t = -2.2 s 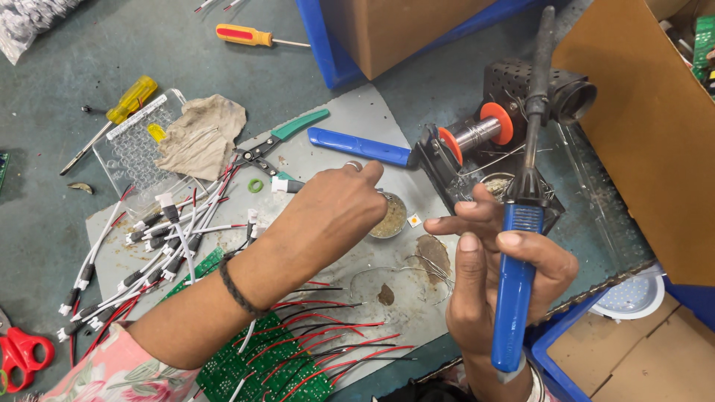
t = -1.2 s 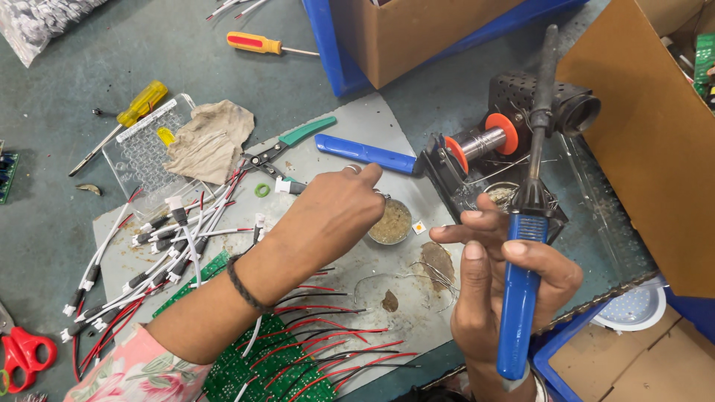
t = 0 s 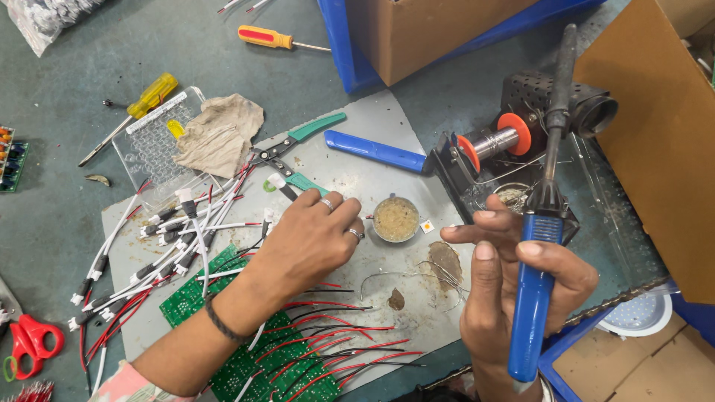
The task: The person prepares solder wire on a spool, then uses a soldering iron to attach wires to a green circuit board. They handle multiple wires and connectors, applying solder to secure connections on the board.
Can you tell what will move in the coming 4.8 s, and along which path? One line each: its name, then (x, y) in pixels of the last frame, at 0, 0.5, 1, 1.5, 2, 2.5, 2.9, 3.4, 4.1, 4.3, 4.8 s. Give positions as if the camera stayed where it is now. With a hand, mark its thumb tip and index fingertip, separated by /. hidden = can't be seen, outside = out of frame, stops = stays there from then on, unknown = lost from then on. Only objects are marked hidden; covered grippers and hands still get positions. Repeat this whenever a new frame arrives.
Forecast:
blue-handled soldering iron: (544, 216) (544, 215) (543, 214) (546, 215) (542, 215) (530, 215) (628, 305) (596, 315) (587, 311) (635, 315) (629, 305)
white cable with connector: (313, 209) (301, 217) (314, 199) (308, 199) (301, 199) (265, 218) (144, 300) (169, 311) (150, 328) (154, 325) (170, 314)
left hand: (346, 237)/(349, 230) (334, 240)/(341, 227) (346, 209)/(351, 202) (343, 205)/(340, 203) (335, 207)/(338, 203) (290, 225)/(290, 217) (164, 296)/(166, 286) (184, 307)/(185, 299) (169, 318)/(161, 311) (173, 318)/(173, 308) (183, 312)/(189, 306)
right hand: (486, 242)/(522, 239) (487, 243)/(522, 240) (486, 243)/(521, 240) (486, 243)/(524, 240) (483, 243)/(520, 240) (499, 248)/(548, 225) (702, 344)/(648, 283) (632, 297)/(599, 307) (599, 298)/(595, 304) (647, 295)/(639, 299) (638, 281)/(626, 285)

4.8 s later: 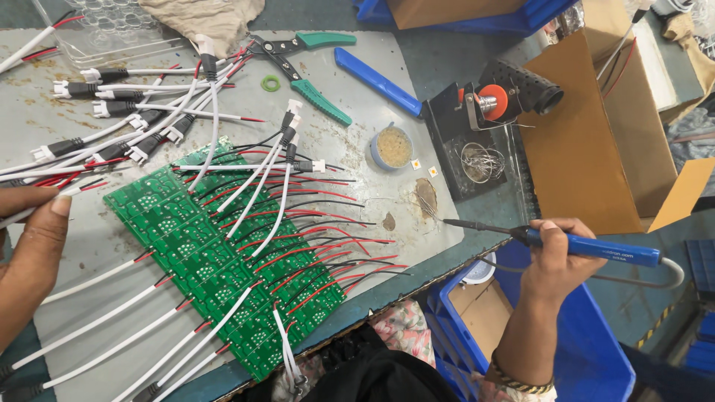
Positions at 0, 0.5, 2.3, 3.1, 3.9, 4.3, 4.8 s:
blue-handled soldering iron: (542, 238) (538, 236) (547, 230) (477, 205) (332, 180) (317, 192) (305, 198)
white cable with connector: (17, 217) (13, 224) hidden (36, 255) (23, 263) stops
right hand: (551, 224)/(542, 228) (548, 222)/(538, 225) (562, 220)/(554, 225) (514, 186)/(490, 201) (351, 171)/(366, 165) (327, 179)/(322, 184) (311, 186)/(309, 186)

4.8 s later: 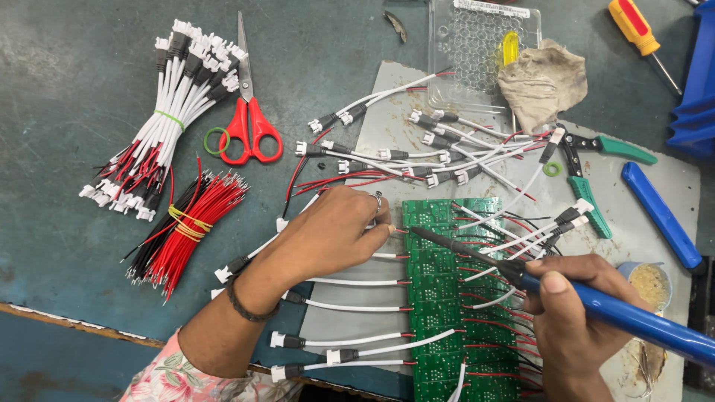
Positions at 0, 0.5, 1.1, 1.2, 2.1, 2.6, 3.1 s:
right hand: (554, 275)/(542, 272) (542, 268)/(532, 266) (554, 267)/(541, 266) (561, 267)/(546, 267) (565, 262)/(549, 263) (543, 261)/(531, 262) (555, 265)/(542, 266)

